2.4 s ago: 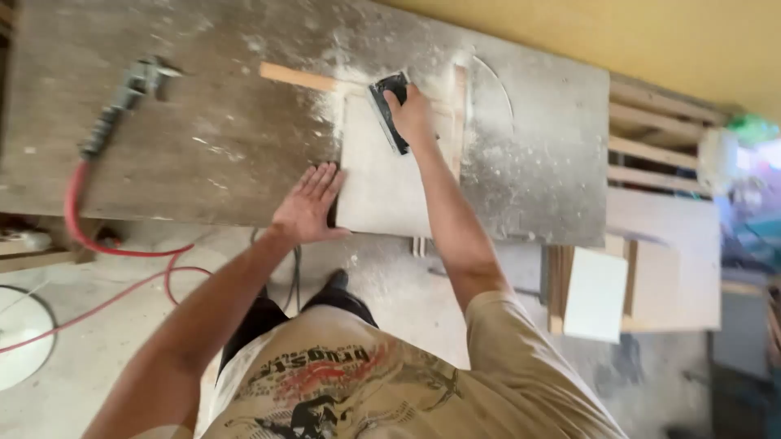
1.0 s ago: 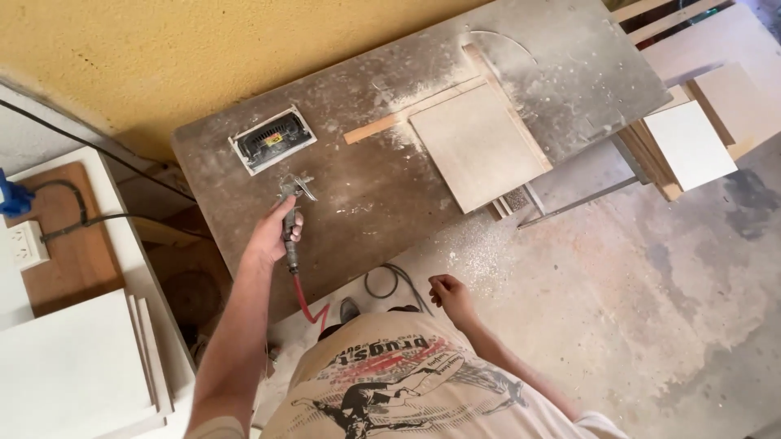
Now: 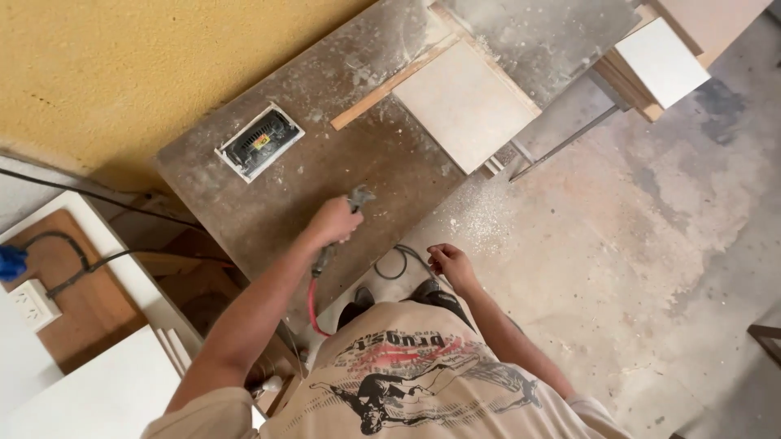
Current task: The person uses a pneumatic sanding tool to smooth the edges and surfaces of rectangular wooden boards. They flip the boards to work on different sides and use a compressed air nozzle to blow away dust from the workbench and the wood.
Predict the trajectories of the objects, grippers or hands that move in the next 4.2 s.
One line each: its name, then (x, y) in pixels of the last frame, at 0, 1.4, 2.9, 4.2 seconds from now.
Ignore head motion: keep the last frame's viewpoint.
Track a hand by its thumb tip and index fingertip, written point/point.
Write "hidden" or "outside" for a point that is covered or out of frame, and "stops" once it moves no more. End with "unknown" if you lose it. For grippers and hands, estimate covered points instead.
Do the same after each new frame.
metal air blow gun with red hose: (350, 209) (449, 145) (354, 122) (525, 217)
white-faced rectangular wooden board: (466, 105) (466, 105) (487, 96) (574, 178)
left hand: (357, 218)/(352, 231) (455, 153)/(444, 148) (363, 117)/(369, 133) (528, 227)/(522, 208)
right hand: (433, 249)/(431, 251) (459, 170)/(481, 160) (513, 127)/(506, 137) (581, 227)/(576, 225)

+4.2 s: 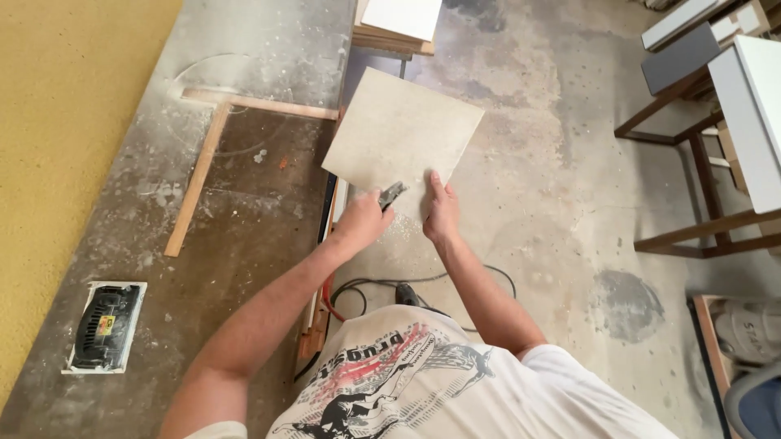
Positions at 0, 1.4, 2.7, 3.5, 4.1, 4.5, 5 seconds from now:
metal air blow gun with red hose: (386, 200) (391, 171) (408, 126) (316, 79) (392, 162) (319, 114) (320, 73)
white-faced rectangular wooden board: (404, 139) (399, 112) (391, 118) (402, 118) (409, 101) (420, 112) (414, 134)
left hand: (390, 207)/(378, 196) (395, 181)/(384, 172) (415, 140)/(404, 127) (328, 93)/(318, 85) (400, 178)/(386, 167) (333, 131)/(318, 125) (342, 80)/(326, 79)
right hand: (434, 173)/(431, 173) (420, 148)/(430, 146) (432, 147)/(427, 158) (443, 146)/(438, 153) (456, 134)/(448, 140) (472, 149)/(462, 150) (472, 153)/(458, 154)

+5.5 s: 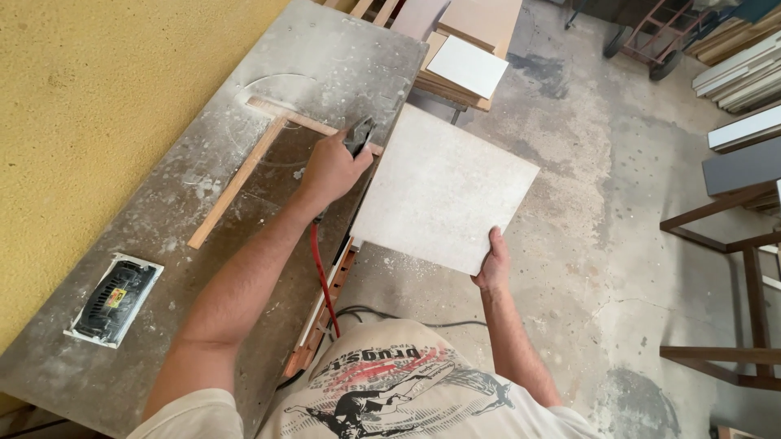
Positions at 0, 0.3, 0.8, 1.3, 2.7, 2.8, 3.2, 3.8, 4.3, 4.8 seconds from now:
metal air blow gun with red hose: (356, 138) (356, 179) (410, 216) (408, 219) (404, 234) (392, 221) (385, 200) (332, 124) (430, 208) (421, 147)
white-faced rectangular wooden board: (444, 189) (460, 169) (461, 126) (473, 145) (452, 144) (452, 135) (428, 129) (428, 170) (428, 147) (414, 154)
left hand: (373, 154)/(359, 153) (370, 196)/(353, 184) (422, 229)/(414, 220) (413, 228)/(402, 222) (407, 246)/(397, 238) (397, 233)/(386, 228) (400, 217)/(383, 206) (347, 142)/(334, 149) (435, 222)/(421, 215) (430, 164)/(414, 158)
right hand: (496, 222)/(480, 220) (505, 212)/(490, 206) (498, 178)/(489, 173) (422, 188)/(404, 190) (418, 197)/(405, 207) (424, 194)/(409, 201) (441, 177)/(428, 200) (465, 190)/(477, 197) (476, 172)/(473, 182) (472, 175)/(463, 184)

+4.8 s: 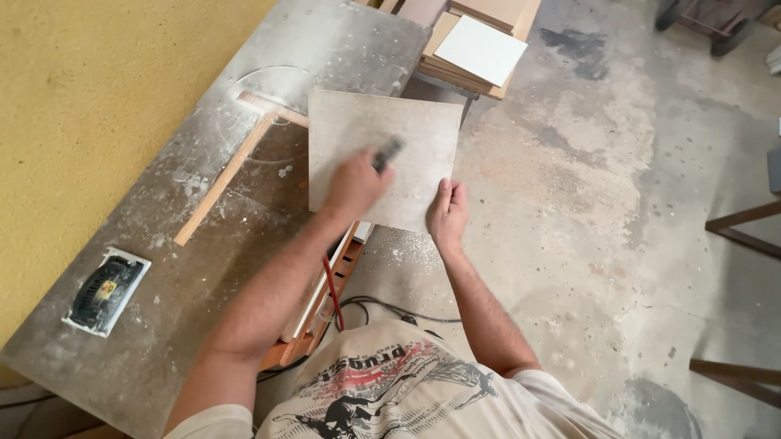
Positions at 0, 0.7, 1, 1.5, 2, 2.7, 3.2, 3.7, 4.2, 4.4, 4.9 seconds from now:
metal air blow gun with red hose: (384, 155) (291, 163) (258, 285) outside outside (128, 369) (135, 366) (141, 362) (147, 359) stops
white-faced rectangular wooden board: (384, 159) (410, 166) (381, 167) outside outside hidden hidden hidden hidden hidden hidden
white-faced rectangular wooden board: (481, 50) (481, 50) (481, 50) (481, 50) (481, 50) (481, 50) (481, 50) (491, 42) outside (449, 24) (287, 208)
left hand: (393, 174)/(379, 165) (305, 171)/(305, 191) (287, 281)/(282, 291) outside outside (129, 343)/(149, 349) unknown
right hand: (446, 182)/(439, 191) (474, 186)/(465, 194) (449, 181)/(442, 186) (145, 383)/(158, 377) outside (368, 294)/(369, 302) (493, 156)/(492, 160) (509, 87)/(503, 98) (503, 46)/(501, 46) (475, 69)/(477, 70) (329, 224)/(332, 225)

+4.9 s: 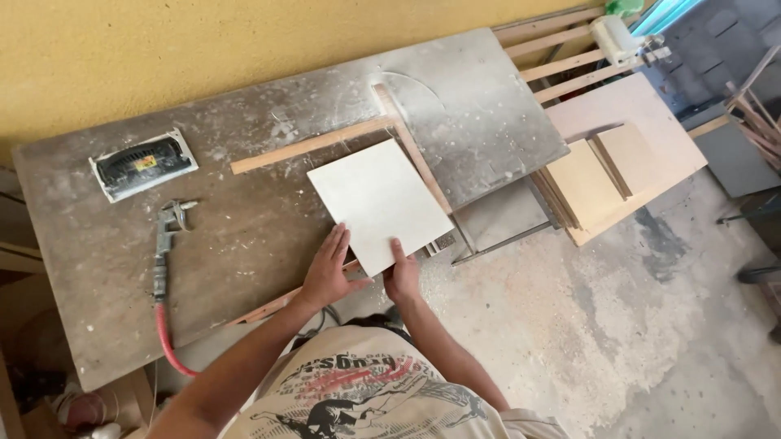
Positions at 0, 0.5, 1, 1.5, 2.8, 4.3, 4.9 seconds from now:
black hand sanding block: (144, 163) (144, 163) (144, 163) (159, 140) (403, 191) (402, 204) (368, 173)
white-faced rectangular wooden board: (379, 205) (371, 192) (374, 185) (370, 177) stops
left hand: (373, 279)/(348, 230) (366, 260)/(338, 220) (354, 246)/(338, 214) (155, 148)/(136, 141) (360, 253)/(340, 205) (362, 253)/(331, 204) (368, 254)/(336, 205)
right hand: (394, 239)/(393, 239) (404, 229)/(393, 251) (405, 223)/(401, 243) (408, 271)/(409, 286) (403, 183)/(405, 167) (403, 201)/(402, 187) (367, 166)/(368, 154)

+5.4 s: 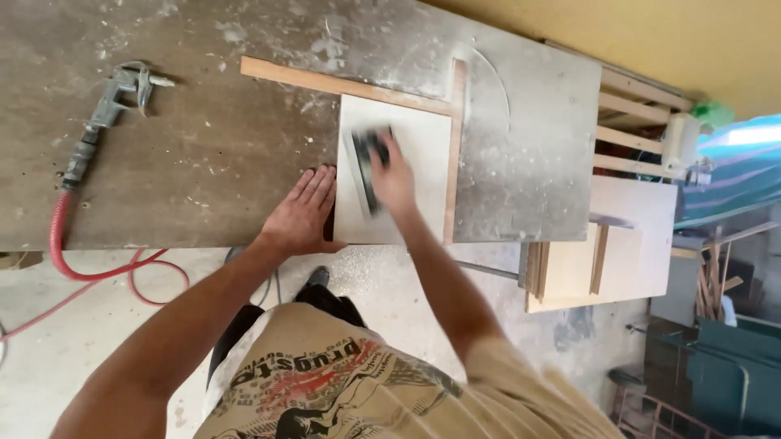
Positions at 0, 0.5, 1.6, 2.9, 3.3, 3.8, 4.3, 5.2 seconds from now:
black hand sanding block: (373, 166) (362, 169) (352, 126) (443, 136) (444, 128) (445, 123) (427, 213) (429, 219)
right hand: (372, 151)/(382, 134) (364, 156)/(371, 137) (354, 113)/(360, 93) (436, 133)/(440, 122) (433, 130)/(439, 119) (432, 122)/(437, 116) (428, 203)/(433, 193) (436, 202)/(443, 200)

